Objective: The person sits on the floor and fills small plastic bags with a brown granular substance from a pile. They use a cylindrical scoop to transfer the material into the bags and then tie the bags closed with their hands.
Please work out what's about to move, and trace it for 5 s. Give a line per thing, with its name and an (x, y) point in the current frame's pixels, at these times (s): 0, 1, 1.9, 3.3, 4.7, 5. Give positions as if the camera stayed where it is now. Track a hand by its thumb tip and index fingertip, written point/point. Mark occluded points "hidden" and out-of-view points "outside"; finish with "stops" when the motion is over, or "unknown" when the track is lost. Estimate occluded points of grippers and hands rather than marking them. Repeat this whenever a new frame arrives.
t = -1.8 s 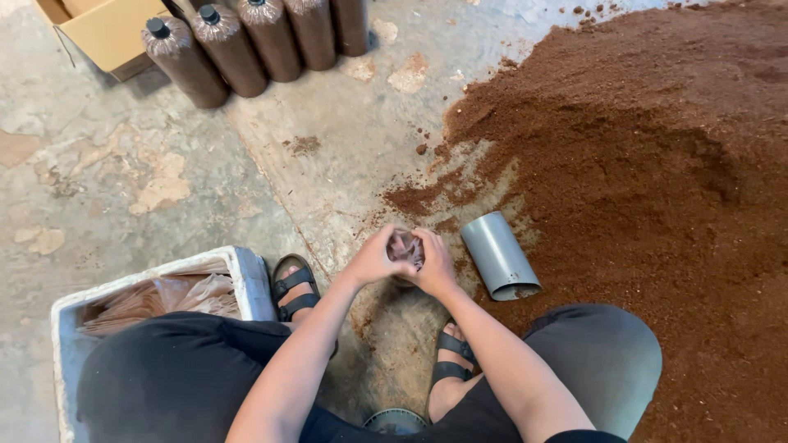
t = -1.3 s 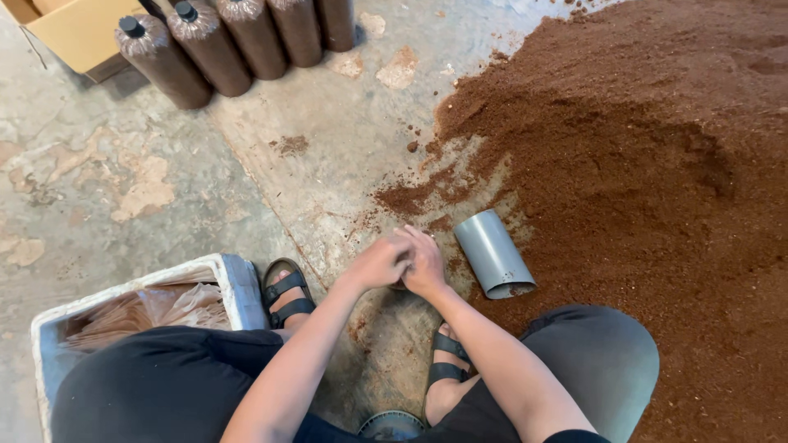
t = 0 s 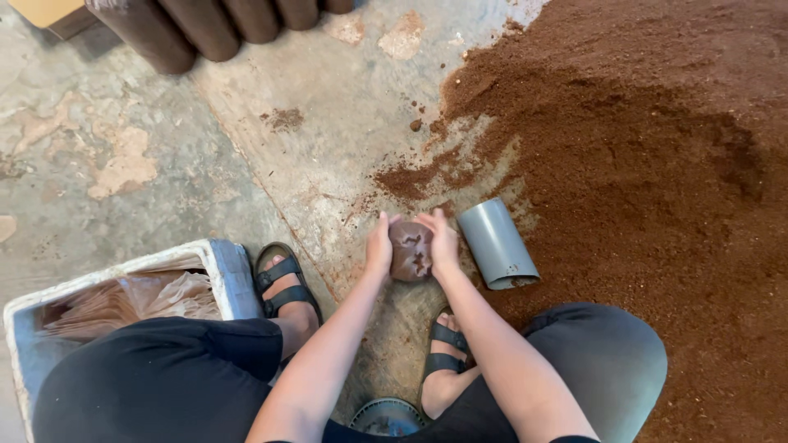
left hand: (383, 214)/(402, 216) (395, 225)/(396, 226) (409, 262)/(404, 244) (402, 208)/(410, 206) (395, 217)/(394, 229) (404, 224)/(399, 236)
right hand: (438, 209)/(417, 213) (440, 218)/(422, 221) (392, 268)/(414, 228) (407, 222)/(406, 207) (418, 218)/(413, 222) (418, 223)/(415, 226)

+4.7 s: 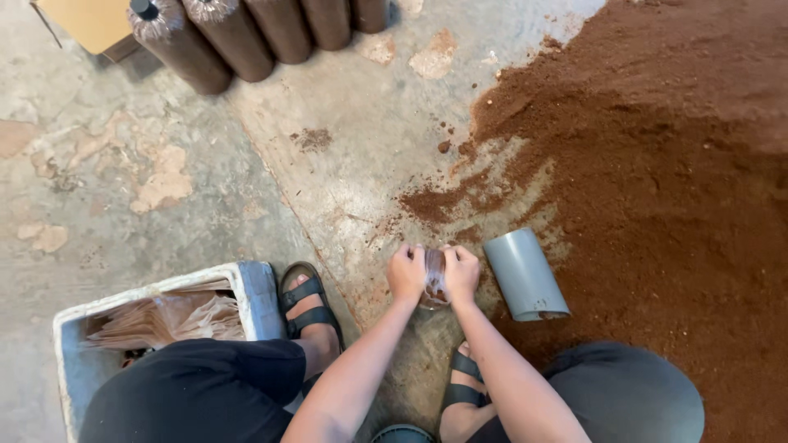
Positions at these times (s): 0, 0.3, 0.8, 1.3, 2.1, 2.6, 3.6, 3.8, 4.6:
clear plastic bag of brown material: (433, 276) (436, 287) (441, 302) (441, 305) (442, 300) (444, 305) hidden hidden hidden
white foam box of caps and bags: (166, 345) (166, 345) (166, 345) (166, 345) (166, 345) (166, 345) (161, 438) outside outside
left hand: (421, 246)/(420, 257) (430, 254)/(425, 265) (422, 271)/(416, 266) (406, 295)/(425, 275) (430, 299)/(432, 271) (408, 319)/(434, 263) outside/(261, 429) outside/(267, 435) (231, 401)/(216, 396)
right hand: (445, 247)/(440, 250) (445, 253)/(441, 256) (472, 278)/(483, 284) (463, 280)/(482, 289) (468, 290)/(480, 298) (462, 286)/(479, 295) outside outside (261, 369)/(260, 359)

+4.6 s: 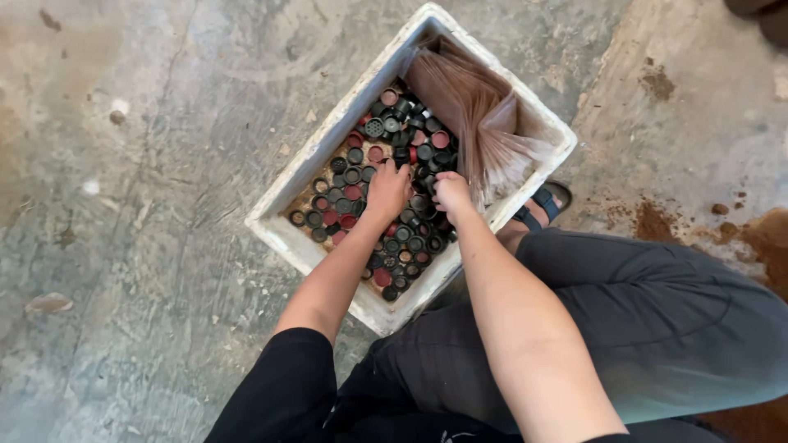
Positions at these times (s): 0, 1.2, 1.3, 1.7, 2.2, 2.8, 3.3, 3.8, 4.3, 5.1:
clear plastic bag of brown material: hidden hidden hidden hidden hidden (719, 361) (719, 361) (719, 361) (719, 361) (661, 329)
red plastic cap: hidden hidden hidden hidden (381, 164) (416, 194) (692, 294) outside (761, 283) (670, 308)
black plastic neck ring: hidden hidden hidden hidden (399, 148) (440, 179) (721, 347) outside (749, 370) hidden
left hand: (408, 183)/(405, 168) (413, 160)/(390, 161) (413, 160)/(394, 164) (413, 179)/(397, 163) (409, 160)/(394, 137) (452, 204)/(446, 159) (677, 299)/(699, 266) outside outside/(774, 274) (657, 321)/(663, 316)
right hand: (436, 186)/(435, 177) (410, 184)/(411, 178) (410, 185)/(412, 179) (411, 182)/(414, 179) (417, 141)/(415, 135) (449, 172)/(450, 157) (670, 351)/outside outside (764, 361)/(757, 353) (647, 316)/(698, 301)

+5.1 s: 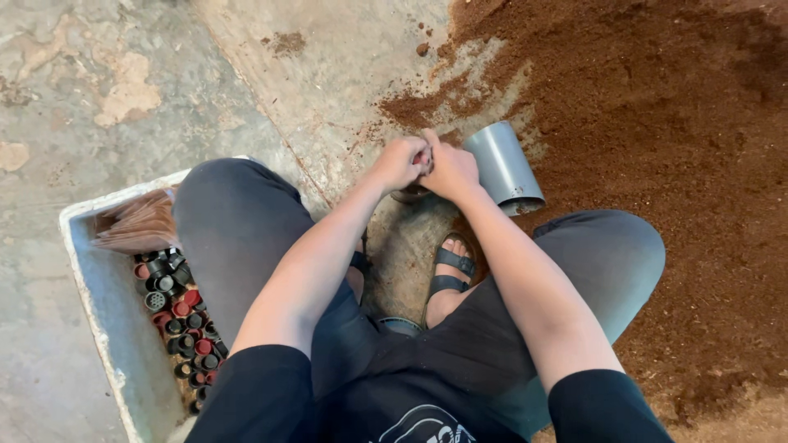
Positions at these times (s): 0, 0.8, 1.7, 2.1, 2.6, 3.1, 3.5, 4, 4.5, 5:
clear plastic bag of brown material: (416, 182) (418, 169) stops
red plastic cap: (419, 158) hidden hidden (380, 130) (402, 93) (416, 87) (426, 97) (355, 152) (355, 166) (355, 180)
black plastic neck ring: hidden hidden hidden (458, 137) (419, 92) (440, 85) (439, 100) hidden hidden hidden
left hand: (427, 172)/(422, 167) (418, 188)/(419, 153) (421, 169)/(418, 164) (388, 124)/(389, 120) (401, 82)/(409, 82) (425, 102)/(419, 68) (439, 116)/(436, 76) (362, 158)/(359, 158) (371, 151)/(363, 131) (460, 177)/(515, 130)
right hand: (415, 179)/(425, 133) (420, 197)/(417, 137) (424, 167)/(432, 166) (453, 130)/(451, 103) (421, 90)/(430, 82) (443, 80)/(449, 73) (435, 93)/(433, 87) (477, 121)/(482, 110) (476, 163)/(520, 150) (526, 137)/(484, 151)

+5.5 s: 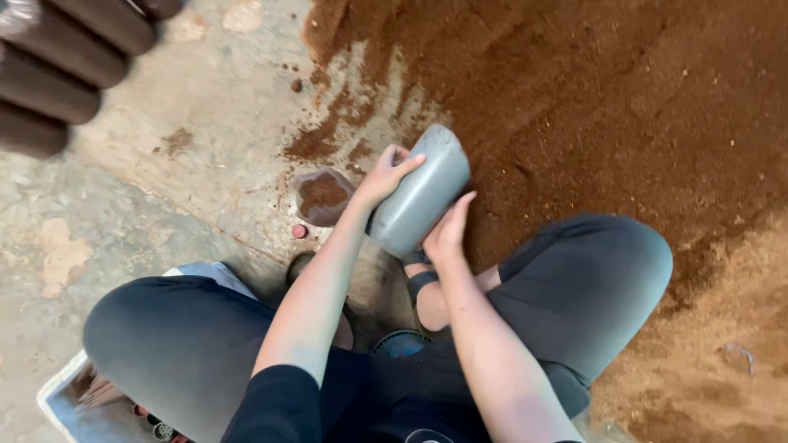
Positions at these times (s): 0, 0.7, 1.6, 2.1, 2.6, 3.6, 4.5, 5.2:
gray cylindrical scoop: (420, 191) (410, 219) (466, 184) (457, 125) (365, 145) (346, 149) (344, 162) (336, 168)
left hand: (424, 157)/(410, 157) (415, 217)/(404, 202) (452, 170)/(438, 162) (320, 164)/(326, 161) (360, 212)/(338, 177) (319, 194)/(305, 185) (318, 206)/(290, 165) (293, 220)/(289, 166)
right hand: (474, 191)/(441, 179) (391, 223)/(426, 242) (443, 188)/(493, 192) (465, 154)/(474, 83) (417, 172)/(374, 98) (406, 166)/(351, 104) (405, 177)/(343, 121) (400, 181)/(330, 124)

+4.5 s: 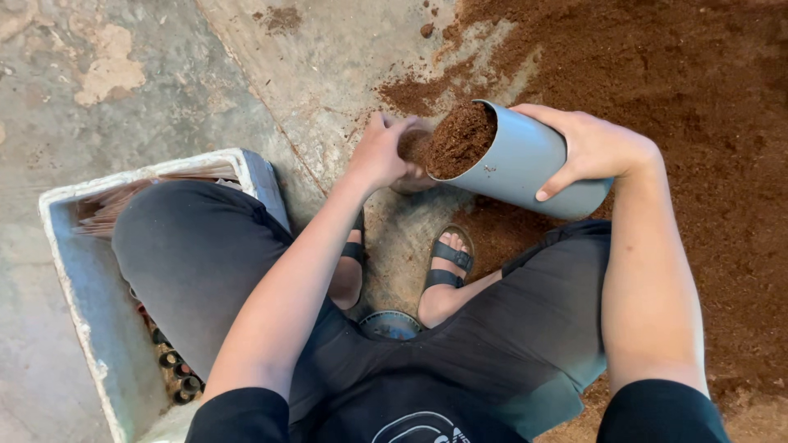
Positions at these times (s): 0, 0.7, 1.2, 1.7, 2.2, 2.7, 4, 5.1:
clear plastic bag of brown material: (414, 155) (407, 159) (416, 160) (432, 161) stops
gray cylindrical scoop: (517, 160) (505, 159) (516, 164) (535, 170) (530, 167) (531, 169) (534, 172) (534, 163)
left hand: (422, 174)/(415, 120) (388, 173)/(412, 120) (405, 175)/(423, 120) (426, 179)/(440, 122) stops
right hand: (542, 199)/(507, 112) (532, 200)/(493, 108) (545, 208)/(504, 115) (559, 213)/(520, 122) (560, 211)/(522, 121) (558, 214)/(523, 123) (560, 217)/(521, 125) (560, 211)/(525, 115)

